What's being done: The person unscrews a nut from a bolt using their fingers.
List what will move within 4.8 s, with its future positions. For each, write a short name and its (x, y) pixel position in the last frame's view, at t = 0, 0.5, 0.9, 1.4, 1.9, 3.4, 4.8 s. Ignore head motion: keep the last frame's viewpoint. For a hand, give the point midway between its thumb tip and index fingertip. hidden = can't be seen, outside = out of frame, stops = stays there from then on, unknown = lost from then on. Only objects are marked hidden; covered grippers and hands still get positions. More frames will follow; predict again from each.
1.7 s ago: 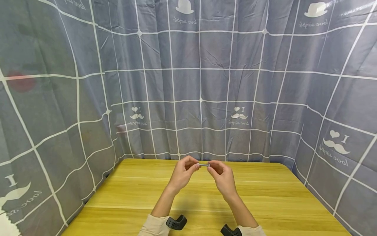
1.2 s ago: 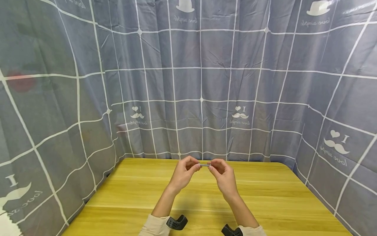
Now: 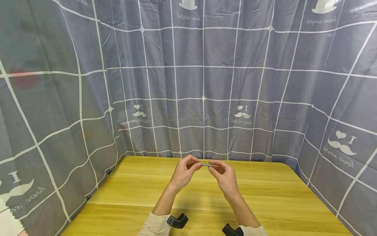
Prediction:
silver metal bolt: (204, 165) (205, 165) (204, 164) (205, 164) (204, 164) (198, 168) (190, 183)
small metal nut: (210, 165) (211, 165) (210, 165) (211, 165) (211, 165) (222, 170) (229, 185)
left hand: (199, 164) (199, 164) (199, 164) (199, 164) (199, 164) (193, 169) (185, 184)
right hand: (207, 166) (208, 164) (207, 165) (208, 165) (207, 165) (219, 170) (228, 188)

